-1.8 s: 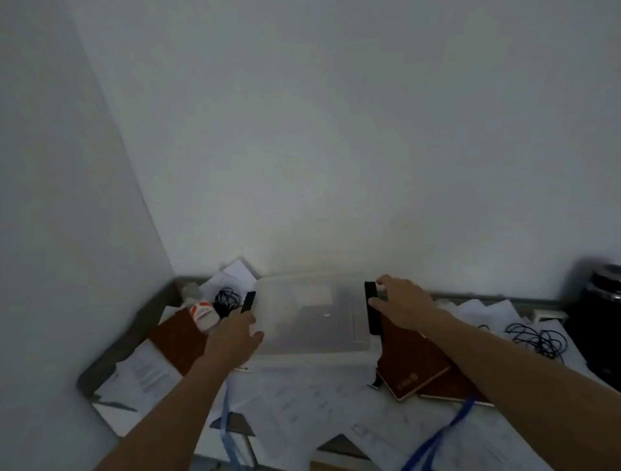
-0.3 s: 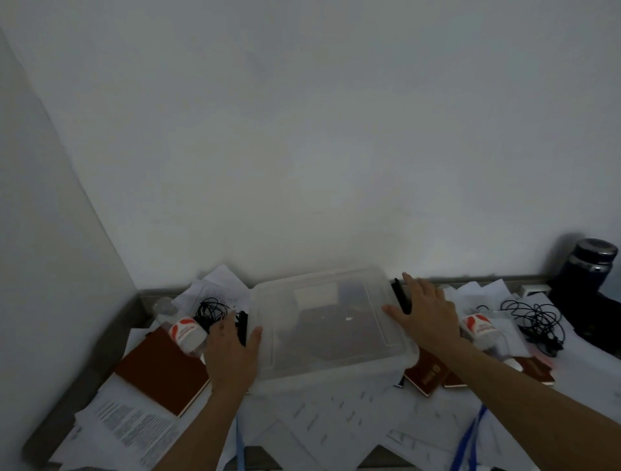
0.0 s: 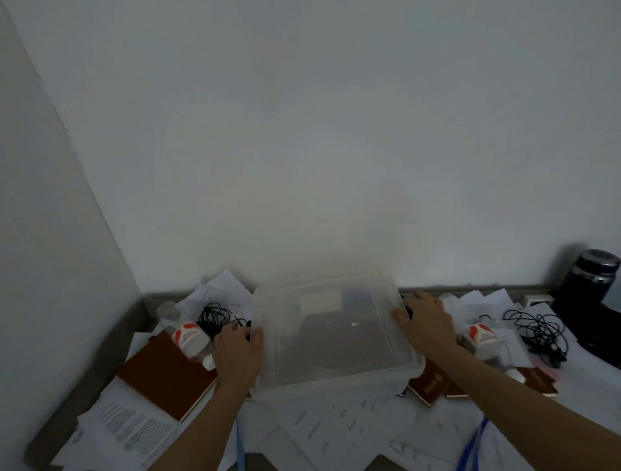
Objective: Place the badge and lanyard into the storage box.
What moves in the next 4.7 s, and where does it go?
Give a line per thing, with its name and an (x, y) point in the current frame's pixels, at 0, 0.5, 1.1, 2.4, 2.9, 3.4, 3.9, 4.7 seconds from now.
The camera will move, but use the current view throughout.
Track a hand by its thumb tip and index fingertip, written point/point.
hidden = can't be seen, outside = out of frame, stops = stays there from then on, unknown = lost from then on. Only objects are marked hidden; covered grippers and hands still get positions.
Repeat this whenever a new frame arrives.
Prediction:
clear plastic box lid: (332, 330) (242, 279) (162, 348) (156, 344) stops
badge with light blue lanyard: (240, 442) (240, 442) (240, 442) (207, 253) (332, 282) (363, 353) (369, 358) (369, 358)
left hand: (257, 329)/(256, 350) (177, 301)/(187, 313) (172, 384)/(132, 371) (194, 304)/(215, 308) (206, 241)/(211, 256) (299, 325)/(297, 336) (305, 329)/(298, 335) (487, 355)/(477, 353)
right hand: (393, 308)/(398, 305) (311, 234)/(316, 228) (203, 295)/(203, 287) (210, 241)/(203, 238) (341, 282)/(333, 280) (359, 350)/(358, 345) (354, 299)/(348, 296) (539, 334)/(536, 333)

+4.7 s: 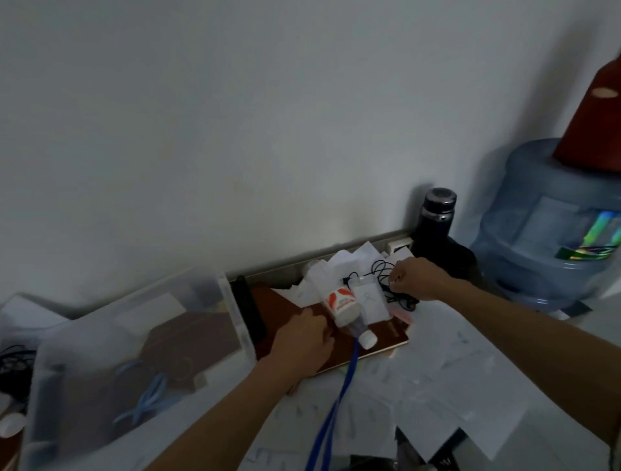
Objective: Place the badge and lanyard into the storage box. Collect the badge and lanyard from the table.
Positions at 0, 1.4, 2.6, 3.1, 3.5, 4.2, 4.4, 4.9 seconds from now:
badge with dark blue lanyard: (370, 299) (346, 176) (206, 344) (225, 379) (193, 389) hidden hidden hidden
left hand: (335, 328)/(328, 326) (311, 269)/(346, 296) (97, 367)/(114, 358) (130, 397)/(135, 400) (145, 315)/(148, 315) outside outside outside
right hand: (391, 285)/(391, 283) (354, 168)/(340, 157) (200, 324)/(190, 325) (222, 350)/(219, 345) (204, 307)/(206, 297) outside outside unknown

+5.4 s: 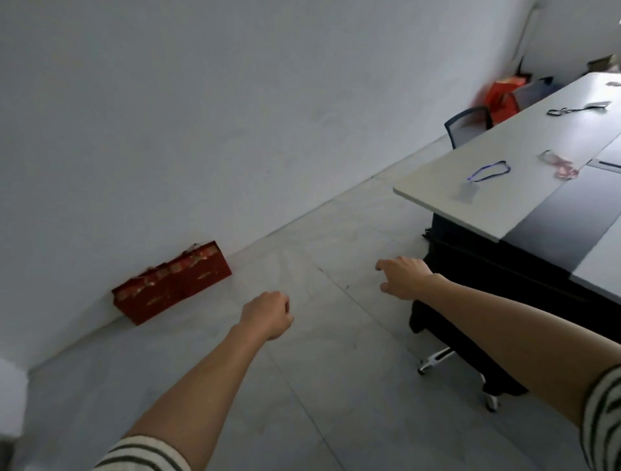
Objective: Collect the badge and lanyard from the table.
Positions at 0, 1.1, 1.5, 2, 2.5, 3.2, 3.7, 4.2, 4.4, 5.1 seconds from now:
badge with dark blue lanyard: (468, 192) (468, 192) (468, 192) (468, 193) (473, 165) (427, 135) (405, 111) (443, 102) (465, 98) (498, 116)
left hand: (288, 310)/(286, 310) (365, 153)/(364, 155) (407, 142)/(405, 146) (434, 151)/(432, 153) (445, 152)/(439, 157) (430, 114)/(430, 113) (412, 88)/(408, 88) (455, 76)/(450, 77) (480, 70)/(477, 74) (521, 92)/(519, 99)
right hand: (380, 283)/(377, 266) (413, 161)/(417, 157) (452, 161)/(458, 160) (458, 180)/(475, 188) (474, 157)/(474, 157) (434, 125)/(432, 127) (415, 118)/(415, 122) (462, 124)/(461, 128) (485, 127)/(484, 131) (524, 142)/(535, 152)

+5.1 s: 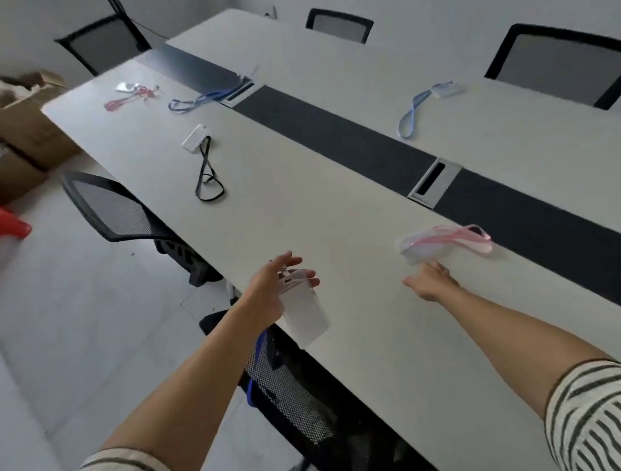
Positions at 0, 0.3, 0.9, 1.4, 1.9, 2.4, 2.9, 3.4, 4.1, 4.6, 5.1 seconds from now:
badge with dark blue lanyard: (303, 311) (301, 335) (291, 340) (264, 360) (184, 403) (97, 405) (90, 315) (82, 243) (120, 197) (117, 203) (106, 193)
badge with pink lanyard: (421, 246) (421, 246) (408, 240) (318, 242) (172, 328) (16, 406) (18, 302) (24, 217) (81, 165) (89, 163) (72, 153)
badge with black lanyard: (195, 138) (195, 138) (195, 138) (195, 138) (195, 138) (195, 138) (195, 138) (195, 138) (195, 138) (195, 140) (148, 121)
left hand: (294, 255)/(302, 263) (293, 272)/(301, 279) (289, 278)/(296, 285) (235, 316)/(255, 325) (88, 401)/(109, 410) outside outside outside (66, 138)/(64, 142) (88, 143)/(92, 145) (69, 131)/(69, 132)
right hand: (404, 279)/(423, 266) (397, 252)/(424, 245) (401, 244)/(402, 238) (329, 225)/(321, 227) (149, 316)/(149, 308) outside (18, 291)/(31, 296) (23, 210)/(30, 217) (151, 143)/(158, 149) (189, 138)/(198, 144) (146, 108)/(151, 118)

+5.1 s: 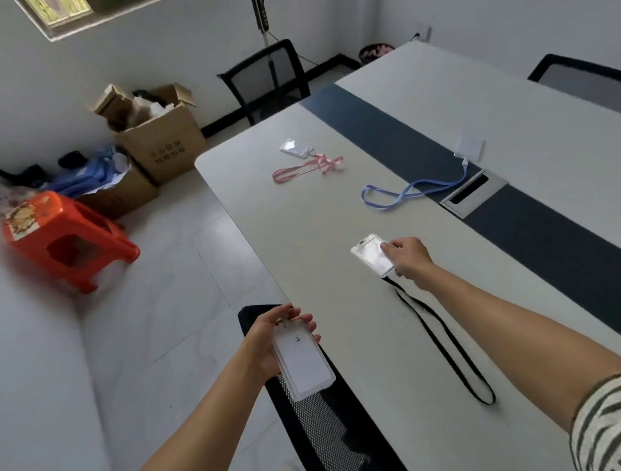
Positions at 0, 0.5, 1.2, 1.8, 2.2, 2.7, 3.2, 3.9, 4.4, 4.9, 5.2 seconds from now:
badge with dark blue lanyard: (300, 363) (162, 378) (71, 304) hidden hidden hidden hidden hidden hidden hidden hidden
badge with pink lanyard: (304, 357) (166, 372) hidden hidden hidden hidden hidden hidden hidden hidden hidden
badge with black lanyard: (374, 254) (182, 280) (85, 288) (144, 184) (184, 139) (223, 131) (224, 135) (165, 122) (106, 95) hidden hidden
badge with pink lanyard: (297, 149) (297, 149) (297, 149) (297, 149) (297, 149) (297, 149) (290, 152) (195, 85) (107, 66) (127, 55) (151, 30)
left hand: (299, 309)/(302, 315) (147, 323)/(166, 325) (37, 263)/(47, 267) (127, 152)/(129, 160) (177, 110)/(175, 112) (223, 103)/(224, 108) (226, 112)/(228, 115) (164, 97)/(163, 101) (85, 67)/(98, 69) (112, 32)/(122, 41) (136, 7)/(144, 14)
right hand: (385, 245)/(388, 259) (185, 278)/(192, 279) (77, 291)/(97, 301) (147, 179)/(152, 198) (241, 147)/(245, 158) (289, 141)/(291, 144) (285, 151)/(296, 142) (188, 69)/(191, 62) (104, 54)/(109, 51) (126, 46)/(132, 51) (152, 27)/(152, 31)

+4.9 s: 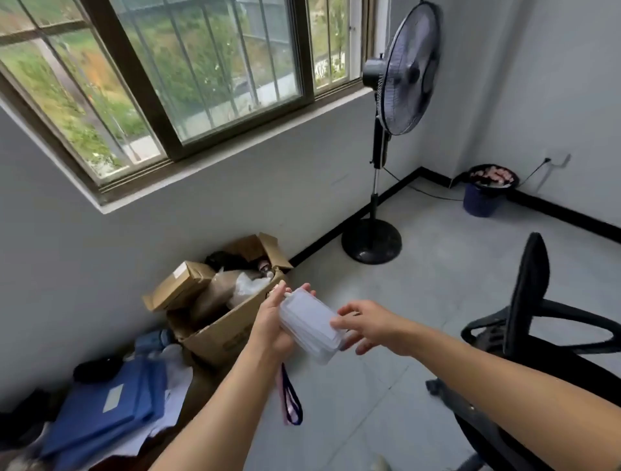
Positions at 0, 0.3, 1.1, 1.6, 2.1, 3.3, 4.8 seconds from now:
badge with pink lanyard: (312, 320) (335, 242) (456, 155) (550, 120) outside outside outside
left hand: (290, 281)/(302, 291) (310, 206)/(328, 219) (461, 127)/(463, 142) (563, 95)/(555, 104) outside outside outside
right hand: (331, 321)/(335, 323) (351, 248)/(351, 257) (467, 155)/(461, 160) (560, 119)/(552, 125) outside outside outside

